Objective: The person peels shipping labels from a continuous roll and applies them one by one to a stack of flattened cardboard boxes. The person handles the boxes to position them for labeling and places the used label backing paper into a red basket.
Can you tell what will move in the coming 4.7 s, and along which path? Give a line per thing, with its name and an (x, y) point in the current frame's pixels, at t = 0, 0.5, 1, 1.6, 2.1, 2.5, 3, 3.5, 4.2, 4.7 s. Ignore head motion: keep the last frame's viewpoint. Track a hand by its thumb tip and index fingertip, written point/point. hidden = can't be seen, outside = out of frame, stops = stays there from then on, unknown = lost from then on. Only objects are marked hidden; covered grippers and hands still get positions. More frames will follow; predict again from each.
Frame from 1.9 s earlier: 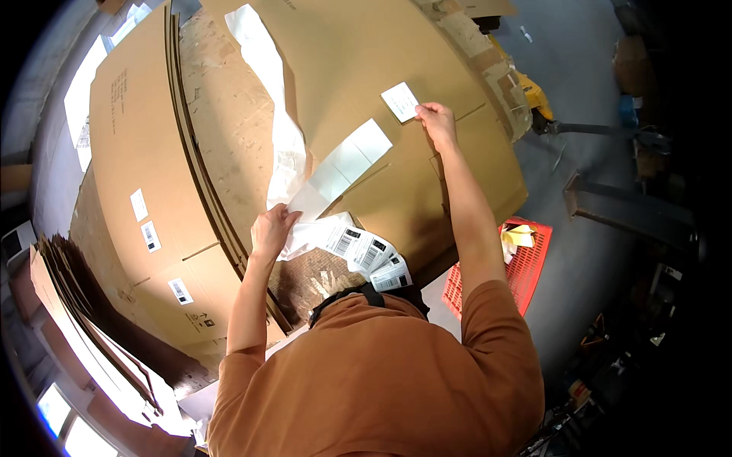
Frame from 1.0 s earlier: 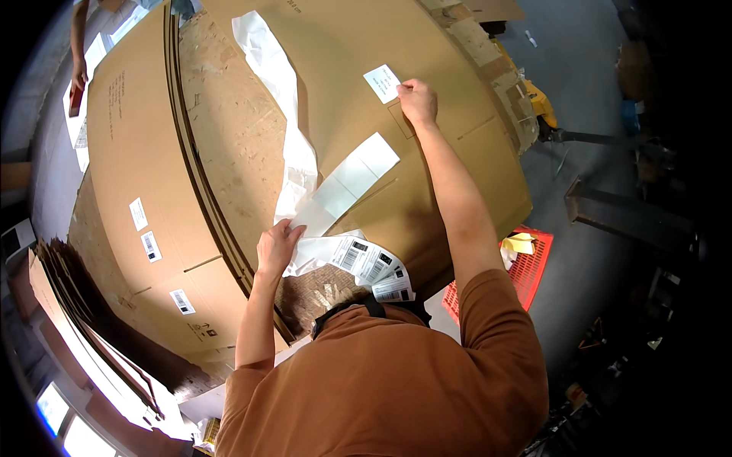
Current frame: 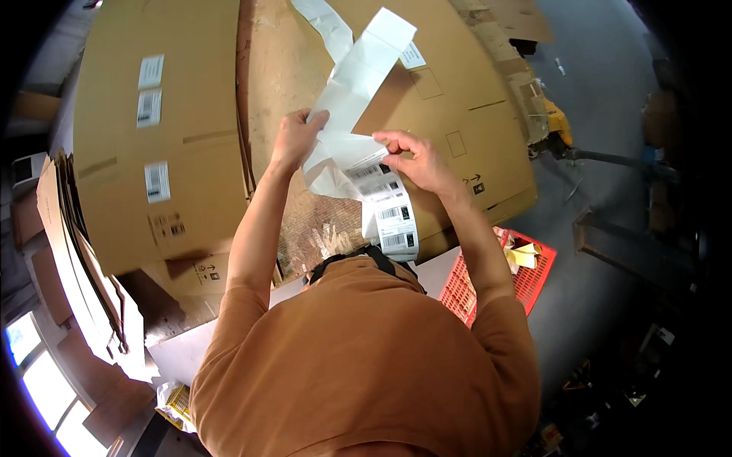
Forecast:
white label backing strips: (337, 146) (343, 157) (298, 170) (300, 166) (302, 156) (315, 154) (327, 173) (305, 189) (308, 182) (305, 187)
white barcode label: (368, 174) (398, 174) (429, 77) stops
white barcode label: hidden hidden hidden hidden (364, 179) (361, 178) (374, 195) (461, 145) (452, 140) hidden
left hand: (326, 115)/(326, 124) (330, 142)/(321, 146) (283, 169)/(280, 177) (285, 164)/(282, 175) (286, 146)/(283, 152) (294, 139)/(294, 145) (314, 156)/(306, 159) (284, 175)/(277, 179) (291, 173)/(284, 178) (286, 183)/(278, 183)
right hand: (385, 162)/(377, 137) (425, 157)/(426, 154) (443, 86)/(444, 88) (439, 86)/(443, 89) (421, 107)/(430, 89) (375, 177)/(367, 146) (391, 191)/(387, 183) (470, 154)/(471, 153) (457, 147)/(462, 148) (427, 131)/(453, 115)

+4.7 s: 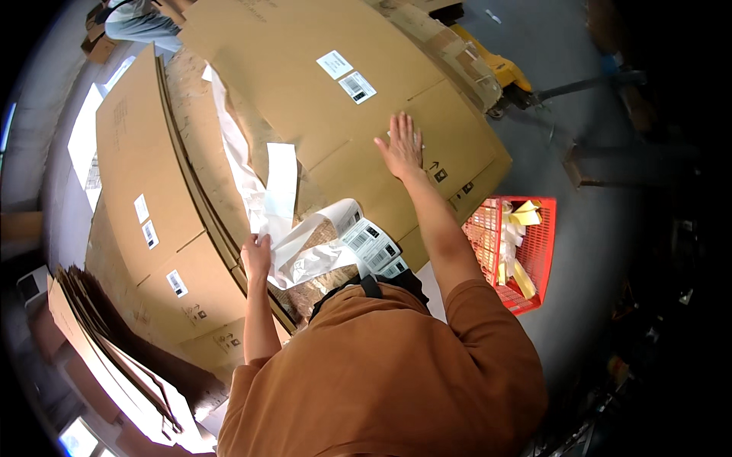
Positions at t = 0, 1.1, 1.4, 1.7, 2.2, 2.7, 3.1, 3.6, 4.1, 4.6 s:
white label backing strips: (286, 234) (361, 288) (371, 270) (369, 281) (321, 328) (337, 373) (365, 331) (318, 324) (335, 325) (363, 315)
flattened cardboard box: (349, 97) (336, 100) (321, 106) (297, 112) (172, 206) (166, 243) stops
white text label: (335, 64) (318, 70) (308, 79) (287, 91) (138, 193) (146, 240) stops
white barcode label: (357, 87) (336, 94) (323, 106) (298, 118) (150, 215) (158, 265) stops
white barcode label: hidden (374, 146) (354, 162) (328, 177) (193, 258) (192, 311) stops
white text label: hidden hidden hidden hidden hidden hidden hidden (333, 336) (348, 371) (386, 344)
left hand: (267, 237)/(260, 238) (353, 284)/(340, 279) (343, 250)/(355, 249) (328, 268)/(331, 259) (265, 352)/(272, 342) (296, 392)/(288, 381) (330, 354)/(311, 326) (280, 344)/(277, 342) (300, 327)/(285, 315) (347, 310)/(349, 303)
right hand: (378, 139)/(398, 114) (460, 139)/(469, 130) (451, 155)/(442, 157) (426, 187)/(418, 180) (285, 247)/(278, 234) (314, 334)/(305, 331) (378, 299)/(368, 297) (380, 332)/(376, 330) (344, 324)/(327, 312) (380, 304)/(380, 302)

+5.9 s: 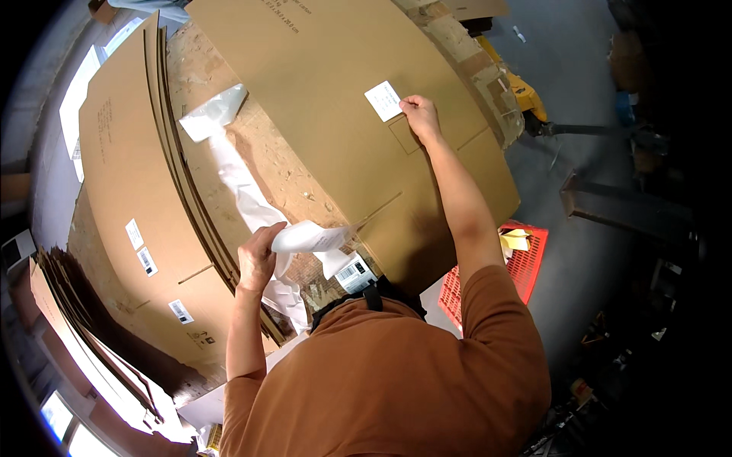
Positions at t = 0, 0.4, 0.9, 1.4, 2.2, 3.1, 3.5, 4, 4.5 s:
white label backing strips: (284, 234) (287, 234) (285, 219) (287, 242) (355, 265) (365, 235) (329, 216) (311, 223) (311, 214)
white barcode label: hidden hidden hidden (367, 286) (371, 287) (367, 255) (397, 187) (403, 129) (402, 130)
white barcode label: hidden hidden hidden hidden (384, 300) (375, 281) (354, 236) (334, 246) (330, 241)
left hand: (276, 240)/(283, 225) (284, 234)/(289, 221) (265, 225)/(270, 207) (255, 228)/(259, 205) (349, 289)/(338, 250) (364, 244)/(361, 237) (306, 225)/(303, 221) (299, 236)/(300, 229) (299, 229)/(299, 222)
right hand: (400, 104)/(400, 104) (396, 108)/(400, 96) (373, 132)/(378, 117) (362, 268)/(353, 245) (388, 280)/(379, 252) (388, 248)/(382, 229) (408, 180)/(408, 176) (419, 135)/(420, 135) (416, 137)/(416, 138)

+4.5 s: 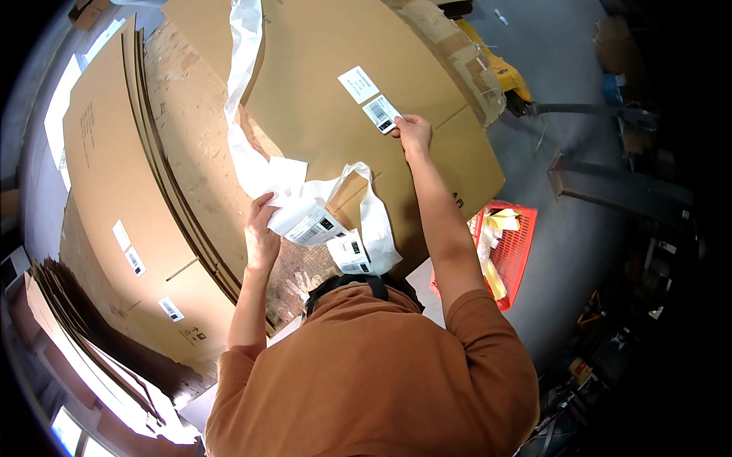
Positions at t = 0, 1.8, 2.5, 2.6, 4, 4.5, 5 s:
white label backing strips: (293, 200) (289, 197) (284, 198) (283, 199) (312, 214) (304, 217) (304, 214)
white barcode label: (313, 226) (312, 220) (311, 214) (310, 212) (427, 167) (420, 159) (420, 162)
left hand: (282, 215)/(281, 208) (279, 210)/(277, 204) (272, 209)/(273, 199) (274, 208)/(274, 197) (292, 221)/(283, 223) (282, 237)/(281, 230) (279, 233)/(277, 225)
right hand: (396, 119)/(397, 120) (399, 120)/(401, 121) (378, 130)/(397, 104) (376, 133)/(393, 107) (446, 179)/(446, 175) (437, 168)/(437, 167) (432, 170)/(448, 170)

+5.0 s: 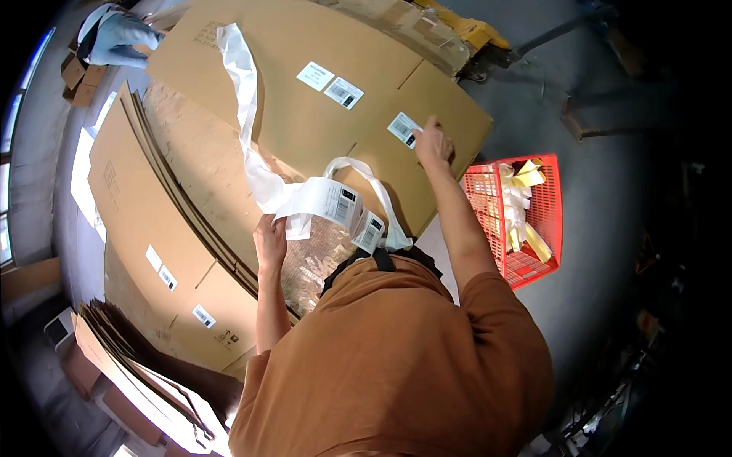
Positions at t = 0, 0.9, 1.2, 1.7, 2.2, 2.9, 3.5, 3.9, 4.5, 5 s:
white label backing strips: (300, 200) (297, 304) (373, 302) (391, 304) (384, 356) (392, 404) (391, 284) (387, 238) (378, 207) (357, 207)
flattened cardboard box: (332, 101) (334, 101) (333, 106) (322, 122) (279, 170) (192, 269) (192, 269) (192, 269) (192, 269) hidden
white text label: (315, 75) (311, 75) (307, 78) (296, 97) (243, 121) (161, 250) (161, 250) (161, 250) hidden hidden
white barcode label: (343, 93) (337, 91) (331, 95) (318, 121) (267, 145) (177, 271) (177, 271) (177, 271) hidden hidden
white barcode label: (405, 129) (398, 128) (391, 132) (373, 171) (330, 201) (220, 315) (220, 315) (220, 315) (220, 315) hidden
white barcode label: hidden hidden hidden hidden hidden hidden (430, 248) (415, 202) (368, 174) (351, 168)
white barcode label: hidden hidden hidden hidden hidden hidden hidden (445, 212) (393, 211) (370, 213)
left hand: (279, 221)/(278, 215) (315, 371)/(308, 365) (390, 349)/(368, 333) (365, 279)/(369, 282) (322, 356)/(314, 349) (352, 414)/(356, 416) (357, 315)/(299, 297) (351, 232)/(291, 204) (361, 167)/(359, 148) (346, 163)/(349, 154)
right hand: (415, 132)/(432, 127) (456, 112)/(468, 97) (461, 109)/(470, 98) (473, 140)/(480, 143) (402, 165)/(392, 162) (332, 326)/(312, 321) (409, 227)/(383, 215) (413, 175)/(395, 157) (383, 153)/(372, 132) (371, 147)/(368, 140)

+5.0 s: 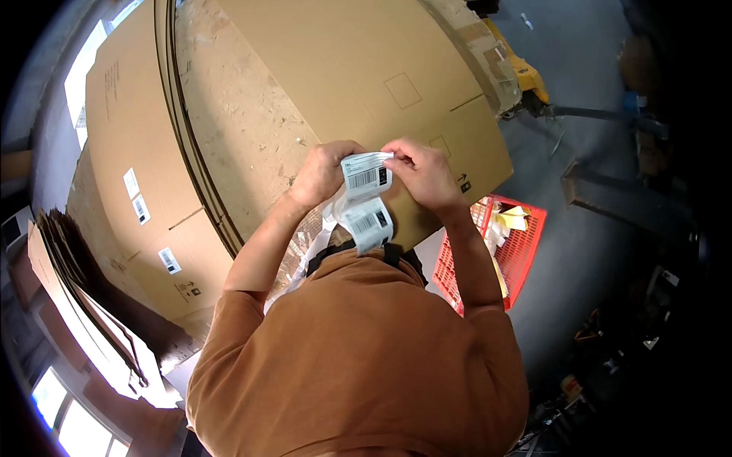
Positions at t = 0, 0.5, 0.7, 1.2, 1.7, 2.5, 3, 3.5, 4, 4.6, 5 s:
white label backing strips: (357, 208) (339, 179) (339, 183) (338, 182) (335, 183) (352, 216) (359, 222) (334, 210) (330, 208) (331, 210) (326, 203)
white barcode label: (366, 174) (414, 96) (409, 93) (401, 93) stops
white barcode label: (366, 217) hidden hidden hidden hidden (370, 191) (376, 204) (435, 148) stops
left hand: (362, 165)/(367, 157) (321, 166)/(327, 159) (322, 173)/(329, 165) (318, 171)/(322, 164) (313, 171)/(319, 163) (348, 187)/(347, 187) (358, 196)/(351, 202) (319, 202)/(313, 207) (313, 203)/(308, 203) (315, 203)/(310, 201) (304, 183)/(307, 179)
right hand: (390, 161)/(390, 152) (431, 106)/(429, 106) (424, 101)/(423, 101) (417, 100)/(417, 101) (409, 98)/(425, 81) (389, 183)/(383, 172) (407, 202)/(407, 195) (450, 155)/(449, 155) (446, 152)/(447, 151) (436, 155)/(455, 147) (397, 160)/(419, 138)

